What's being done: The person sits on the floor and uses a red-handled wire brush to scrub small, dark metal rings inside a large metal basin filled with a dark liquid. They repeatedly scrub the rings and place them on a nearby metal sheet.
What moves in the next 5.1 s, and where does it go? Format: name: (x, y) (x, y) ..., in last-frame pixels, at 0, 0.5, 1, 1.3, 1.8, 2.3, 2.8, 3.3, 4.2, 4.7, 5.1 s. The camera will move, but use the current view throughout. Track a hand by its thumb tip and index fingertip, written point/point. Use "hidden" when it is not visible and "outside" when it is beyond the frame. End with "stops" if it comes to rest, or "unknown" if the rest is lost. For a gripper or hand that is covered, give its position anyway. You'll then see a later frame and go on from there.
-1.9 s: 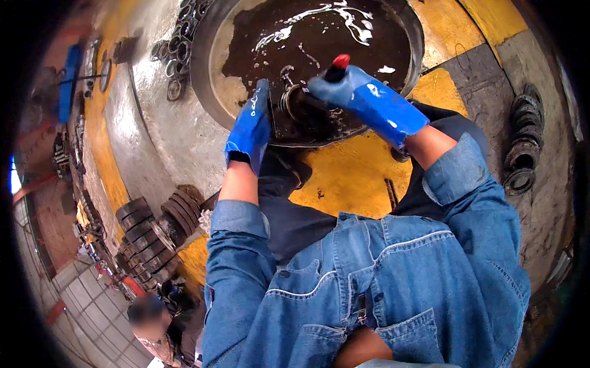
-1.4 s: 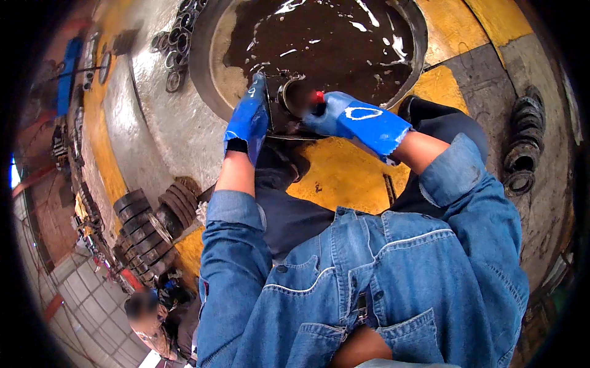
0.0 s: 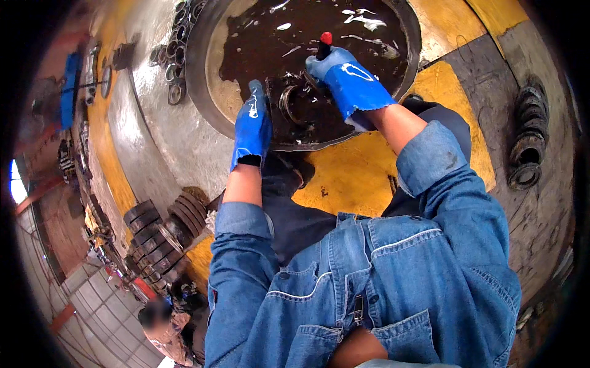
red-handled wire brush: (322, 57) (312, 55) (326, 61) (325, 26) (335, 60) (317, 67) (334, 55) (310, 68) (307, 100) (320, 79) (300, 111)
metal ring with square flange: (289, 105) (292, 107) (295, 106) (291, 86) (274, 83) (272, 86) (274, 89) (268, 86) (288, 96) (290, 99) (294, 96)
left hand: (253, 87)/(270, 98) (262, 87)/(270, 95) (274, 84)/(274, 99) (264, 68)/(276, 83) (245, 78)/(268, 85) (243, 80)/(261, 72) (243, 82)/(262, 75) (240, 86)/(258, 78) (270, 77)/(275, 94) (280, 76)/(269, 93) (281, 79)/(275, 91)
right hand: (308, 59)/(316, 63) (293, 55)/(298, 64) (316, 65)/(323, 72) (312, 24)/(310, 34) (317, 65)/(328, 73) (303, 80)/(302, 77) (324, 61)/(329, 61) (292, 79)/(293, 83) (307, 94)/(297, 86) (318, 85)/(307, 78) (314, 109)/(306, 104)

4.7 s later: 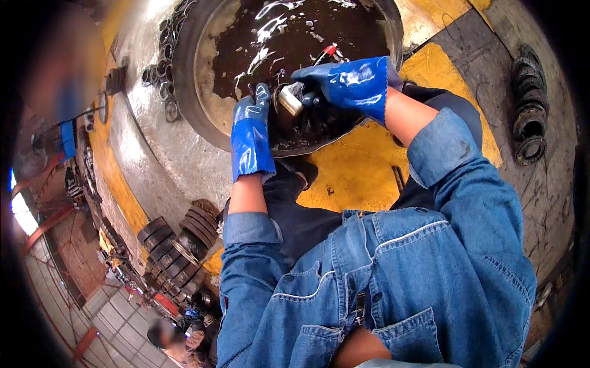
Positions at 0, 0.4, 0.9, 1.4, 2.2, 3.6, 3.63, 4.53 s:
red-handled wire brush: (306, 81) (291, 115) (315, 82) (299, 74) (301, 87) (298, 88) (295, 96) (306, 110)
left hand: (265, 84)/(259, 101) (267, 87)/(264, 99) (274, 96)/(273, 99) (267, 78)/(275, 85) (275, 101)/(276, 105) (273, 75)/(280, 80) (273, 76)/(280, 81) (268, 104)/(275, 103)
right hand: (304, 87)/(293, 81) (305, 112)/(296, 108) (308, 101)/(299, 98) (293, 91)/(301, 91) (304, 108)/(307, 104) (299, 111)/(299, 106) (300, 113)/(300, 107) (312, 123)/(316, 117)

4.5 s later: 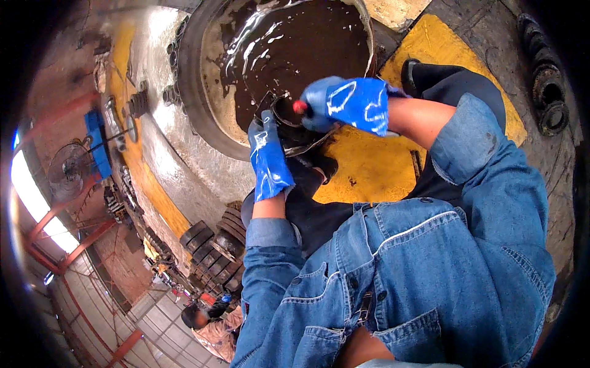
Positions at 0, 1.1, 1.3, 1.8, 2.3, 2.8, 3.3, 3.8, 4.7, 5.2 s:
red-handled wire brush: (301, 109) (298, 62) (313, 50) (311, 44) (295, 56) (297, 81) (290, 62) (291, 60) (295, 107) (287, 86)
metal ring with square flange: (287, 114) (280, 105) (278, 106) (279, 109) (297, 113) (298, 120) (283, 112) (281, 111) (284, 115) (273, 96)
left hand: (267, 109)/(276, 107) (258, 98)/(259, 98) (255, 99)/(255, 99) (257, 102)/(253, 94) (288, 119)/(287, 114) (280, 121)/(287, 103) (246, 109)/(268, 105) (248, 108)/(268, 102) (265, 94)/(273, 109) (253, 87)/(254, 96)
right hand: (308, 121)/(313, 114) (292, 87)/(302, 80) (299, 64)/(310, 58) (293, 54)/(306, 51) (288, 75)/(298, 68) (295, 101)/(303, 100) (281, 87)/(290, 86) (280, 72)/(291, 68) (294, 113)/(286, 107) (275, 97)/(279, 105)

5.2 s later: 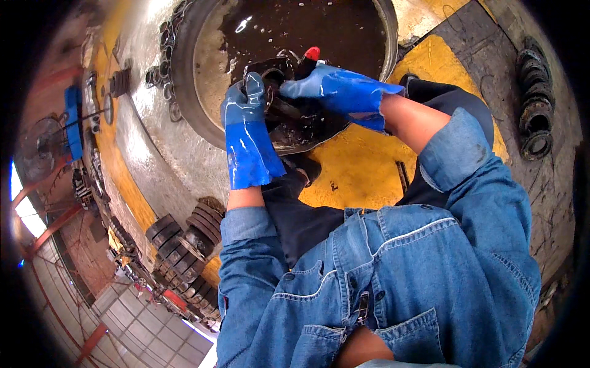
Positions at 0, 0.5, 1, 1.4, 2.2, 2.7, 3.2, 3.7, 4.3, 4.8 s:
red-handled wire brush: (299, 79) (289, 99) (293, 113) (303, 77) (295, 82) (289, 77) (292, 78) (291, 91) (292, 69) (279, 79)
metal ring with square flange: (274, 88) (274, 102) (277, 109) (276, 101) (277, 96) (266, 95) (275, 106) (274, 103) (276, 103) (271, 110)
left hand: (256, 75)/(252, 86) (257, 76)/(256, 96) (265, 81)/(259, 104) (272, 76)/(277, 78) (284, 98)/(273, 101) (256, 87)/(254, 103) (267, 83)/(265, 91) (275, 76)/(274, 87) (251, 92)/(266, 102) (254, 86)/(262, 101)
right hand: (286, 88)/(285, 98) (289, 94)/(281, 83) (299, 103)/(286, 95) (290, 93)/(286, 97) (291, 104)/(297, 102) (281, 94)/(287, 91) (283, 97)/(288, 96) (294, 110)/(298, 104) (297, 76)/(300, 70) (271, 94)/(278, 86)

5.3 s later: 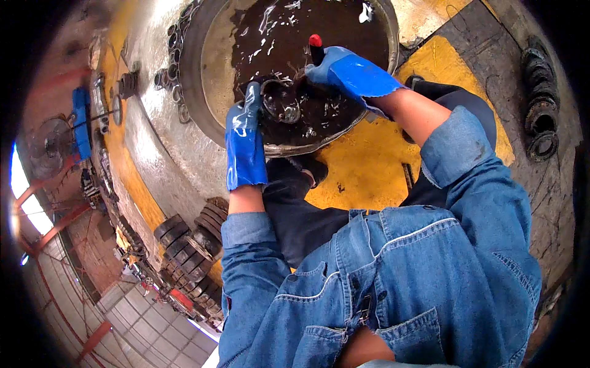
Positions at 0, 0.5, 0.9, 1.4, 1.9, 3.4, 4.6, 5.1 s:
red-handled wire brush: (316, 59) (290, 60) (310, 64) (299, 67) (345, 81) (351, 75) stops
metal ring with square flange: (278, 102) (270, 101) (261, 98) (267, 96) (259, 91) (269, 94) stops
left hand: (258, 90)/(265, 101) (242, 90)/(258, 85) (230, 93)/(242, 86) (267, 86)/(257, 91) (275, 96)/(251, 92) (282, 101)/(259, 99) (285, 103)/(264, 99) (286, 100)/(262, 95)
right hand: (304, 74)/(313, 73) (277, 64)/(274, 80) (295, 73)/(304, 74) (284, 85)/(287, 85) (339, 83)/(349, 80) (346, 81)/(355, 74) (346, 78)/(353, 72) (350, 78)/(356, 73)

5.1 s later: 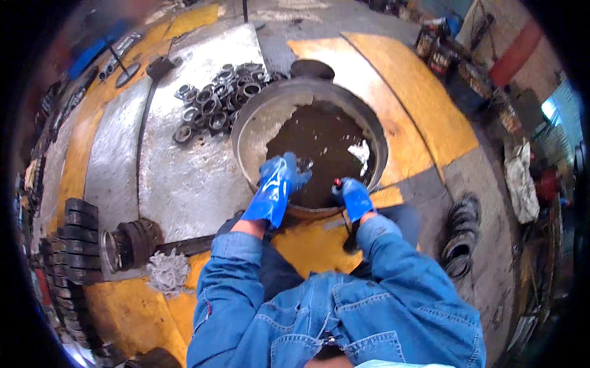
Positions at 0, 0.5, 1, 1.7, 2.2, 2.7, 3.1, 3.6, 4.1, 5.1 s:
red-handled wire brush: (337, 185) (330, 184) (326, 183) (328, 189) (334, 194) (330, 179) (345, 145) (343, 139) (337, 139) (335, 140)
metal ring with square flange: (301, 167) (283, 167) (279, 168) (277, 160) hidden hidden hidden hidden hidden hidden
left hand: (309, 174)/(292, 163) (296, 170)/(275, 156) (290, 167)/(270, 154) (279, 134)/(268, 129) (267, 92)/(248, 81) (300, 166)/(287, 159) (292, 167)/(289, 166) (277, 186)/(273, 182) (272, 183)/(272, 180) (323, 190)/(329, 186)
right hand: (336, 188)/(340, 187) (332, 189)/(334, 187) (329, 189)/(331, 187) (328, 191)/(333, 190) (326, 197)/(331, 194) (327, 178)/(329, 178) (342, 144)/(339, 147) (341, 141)/(339, 144) (336, 144)/(335, 144) (337, 148)/(336, 147)

